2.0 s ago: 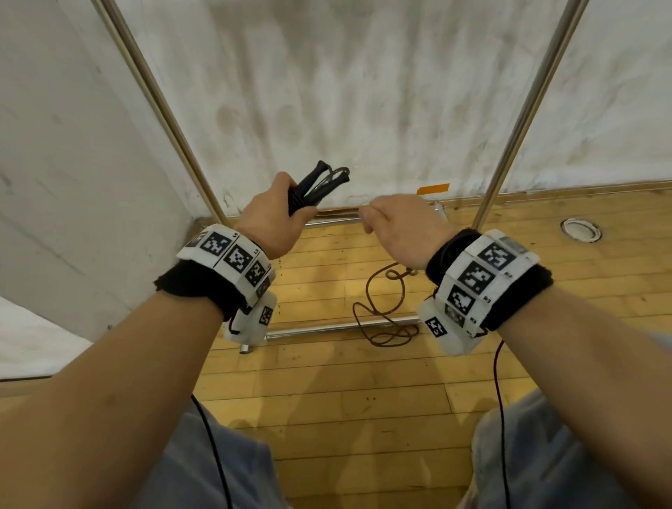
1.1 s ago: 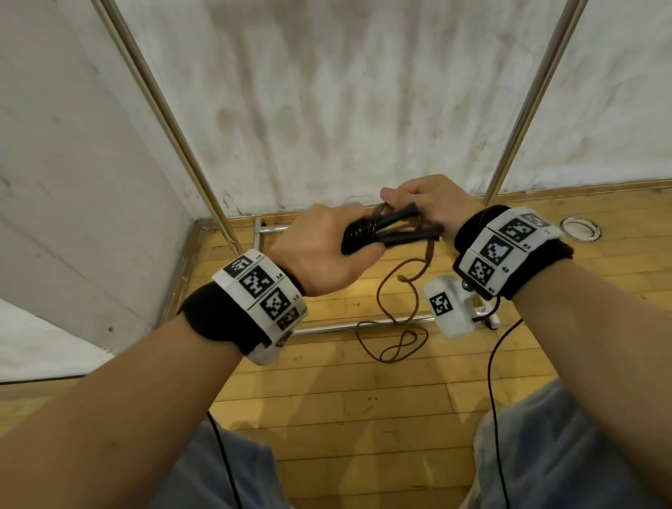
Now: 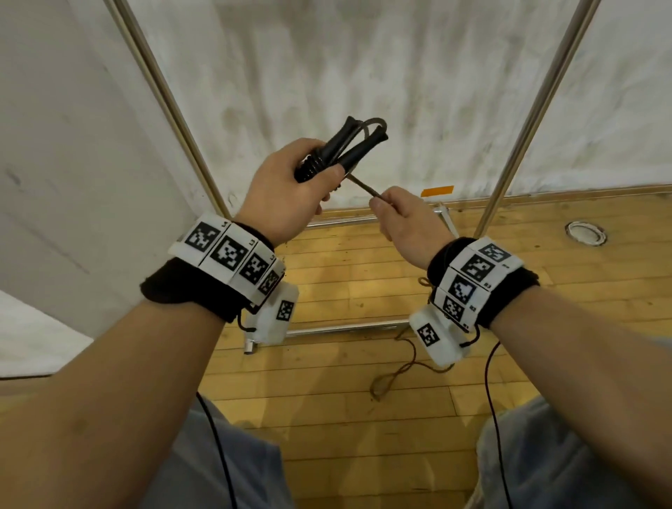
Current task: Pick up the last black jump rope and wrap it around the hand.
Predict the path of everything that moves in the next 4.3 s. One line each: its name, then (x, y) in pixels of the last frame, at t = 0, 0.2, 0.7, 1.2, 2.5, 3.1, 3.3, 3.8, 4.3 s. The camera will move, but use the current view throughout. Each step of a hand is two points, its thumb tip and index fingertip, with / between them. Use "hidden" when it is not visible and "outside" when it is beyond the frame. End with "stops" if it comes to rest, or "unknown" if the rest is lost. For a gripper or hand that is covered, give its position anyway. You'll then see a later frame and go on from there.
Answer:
black jump rope: (319, 164) (307, 173) (320, 209) (376, 245) (324, 169) (304, 187) (308, 191) (363, 241) (379, 249)
left hand: (337, 165)/(338, 155) (323, 176)/(307, 162) (329, 218)/(312, 201) (393, 256)/(369, 243) (338, 161)/(332, 175) (318, 186)/(300, 176) (318, 196)/(302, 184) (370, 252)/(357, 240) (398, 258)/(387, 246)
right hand: (370, 197)/(376, 217) (353, 208)/(365, 235) (371, 213)/(383, 236) (390, 184)/(396, 212) (345, 229)/(341, 241) (386, 197)/(394, 227) (366, 209)/(388, 238) (386, 179)/(386, 206) (387, 185)/(391, 216)

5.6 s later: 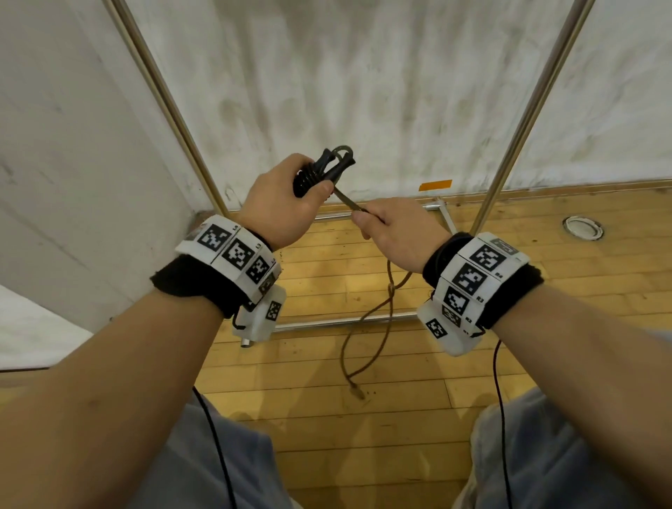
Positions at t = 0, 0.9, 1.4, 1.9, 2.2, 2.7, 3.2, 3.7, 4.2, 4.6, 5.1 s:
black jump rope: (310, 177) (349, 226) (374, 245) (337, 187) (342, 187) (315, 190) (355, 235) (364, 234) (354, 199) (342, 184) (327, 192)
left hand: (329, 175)/(320, 166) (347, 235)/(339, 222) (389, 251)/(376, 245) (366, 188)/(343, 174) (367, 187)/(353, 178) (329, 195)/(319, 173) (365, 246)/(366, 228) (387, 243)/(378, 232) (384, 198)/(367, 200) (366, 177)/(342, 188) (334, 205)/(317, 180)
right hand: (352, 209)/(367, 238) (374, 190)/(375, 213) (378, 182)/(390, 207) (366, 196)/(355, 207) (341, 225)/(333, 243) (354, 210)/(368, 231) (366, 200)/(375, 219) (372, 185)/(382, 213) (377, 185)/(368, 206) (352, 217)/(338, 221) (348, 228)/(355, 243)

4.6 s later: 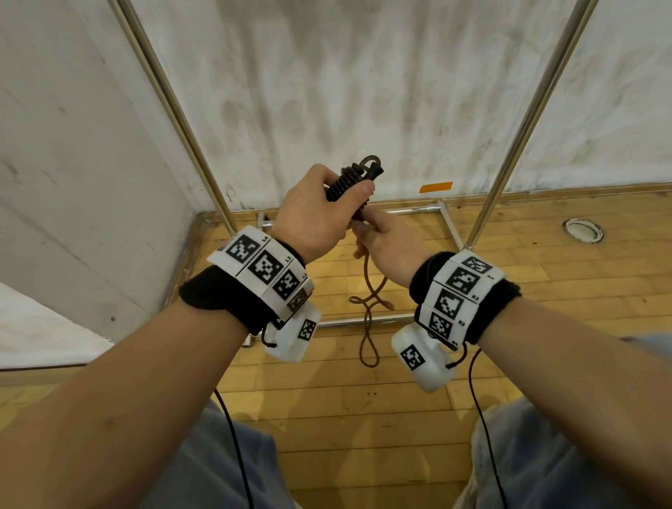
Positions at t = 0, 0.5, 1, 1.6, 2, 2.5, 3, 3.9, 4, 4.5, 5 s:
black jump rope: (344, 185) (330, 193) (349, 236) (368, 219) (349, 188) (339, 197) (321, 185) (337, 190) (333, 186) (355, 194) (331, 182)
left hand: (369, 178)/(345, 189) (337, 206)/(320, 181) (351, 249)/(358, 230) (397, 230)/(383, 229) (367, 193)/(347, 197) (349, 204)/(324, 192) (343, 194)/(332, 205) (361, 210)/(353, 198) (357, 200)/(344, 194) (371, 214)/(361, 194) (345, 207)/(330, 187)
right hand: (354, 217)/(340, 221) (350, 229)/(357, 244) (356, 219)/(370, 227) (371, 176)/(368, 198) (361, 216)/(349, 224) (364, 215)/(354, 230) (361, 210)/(358, 233) (363, 193)/(369, 220) (364, 195)/(361, 220) (375, 193)/(370, 209) (366, 198)/(367, 221)

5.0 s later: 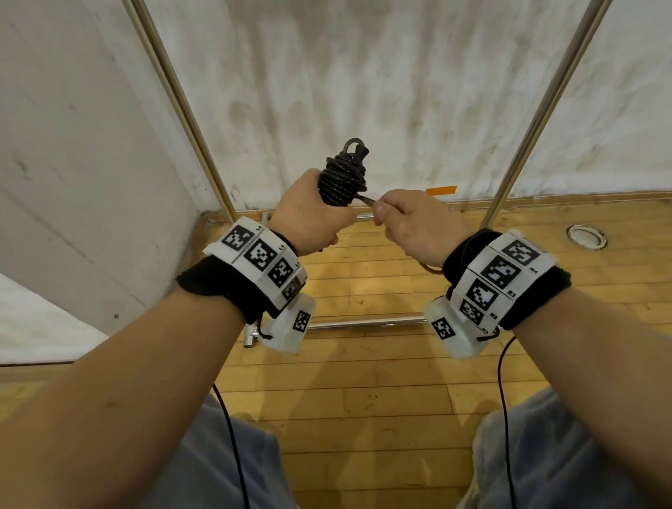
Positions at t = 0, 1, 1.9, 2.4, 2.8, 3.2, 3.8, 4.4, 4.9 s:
black jump rope: (340, 184) (321, 160) (342, 184) (352, 184) (356, 185) (347, 191) (365, 207) (343, 193) (363, 183)
left hand: (353, 209)/(339, 189) (338, 180)/(331, 160) (366, 212)/(360, 184) (376, 185)/(364, 179) (376, 180)/(371, 186) (370, 192)/(357, 188) (378, 214)/(380, 215) (373, 189)/(344, 191) (380, 190)/(370, 170)
right hand: (375, 200)/(376, 224) (374, 204)/(388, 219) (376, 193)/(365, 203) (379, 189)/(380, 200) (388, 183)/(389, 196) (393, 187)/(376, 190) (407, 179)/(392, 179) (371, 209)/(364, 221) (382, 198)/(375, 212)

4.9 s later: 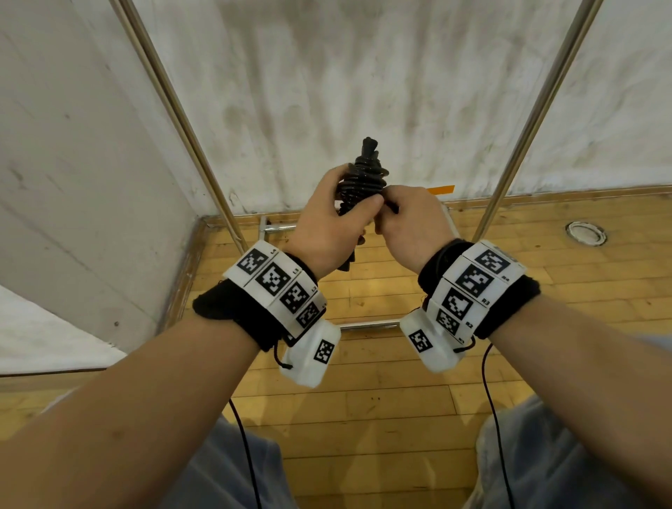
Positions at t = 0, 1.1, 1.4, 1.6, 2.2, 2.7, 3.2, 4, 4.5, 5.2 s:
black jump rope: (359, 186) (339, 178) (336, 176) (342, 181) (346, 183) (344, 191) (344, 191) (350, 193) (349, 169) (351, 195)
left hand: (376, 193)/(365, 173) (354, 180)/(332, 169) (338, 181)/(333, 168) (347, 191)/(339, 175) (360, 197)/(342, 176) (353, 195)/(344, 183) (349, 194)/(342, 184) (350, 173)/(364, 184) (345, 168)/(346, 162) (351, 177)/(357, 179)
right hand: (378, 200)/(372, 215) (356, 190)/(352, 184) (360, 194)/(348, 183) (352, 190)/(347, 190) (360, 193)/(359, 194) (359, 196)/(357, 192) (350, 211)/(358, 197) (367, 195)/(368, 193) (357, 182)/(354, 197) (379, 187)/(365, 199)

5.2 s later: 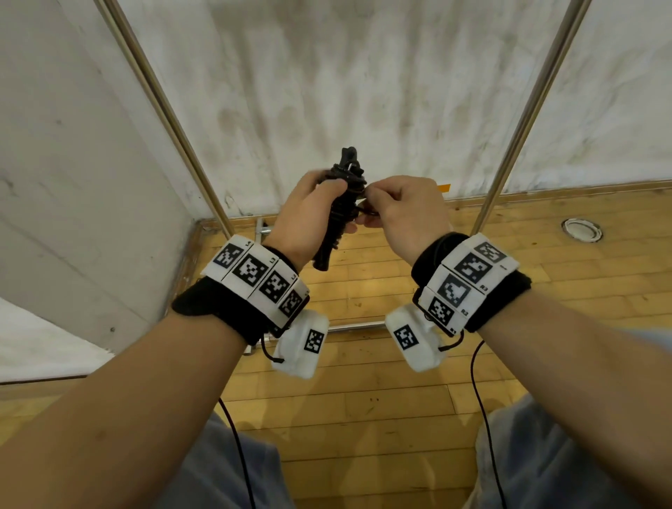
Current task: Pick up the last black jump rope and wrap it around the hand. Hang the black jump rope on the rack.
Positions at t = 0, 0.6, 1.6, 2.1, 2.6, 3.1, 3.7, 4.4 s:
black jump rope: (343, 197) (321, 184) (319, 212) (321, 228) (340, 232) (467, 116) outside hidden
left hand: (343, 180)/(349, 181) (350, 181)/(344, 179) (345, 203)/(336, 208) (346, 214)/(347, 193) (354, 146)/(359, 157) outside outside unknown
right hand: (371, 190)/(357, 201) (370, 183)/(358, 195) (378, 182)/(368, 195) (363, 185)/(356, 188) (367, 111)/(372, 106) outside outside unknown

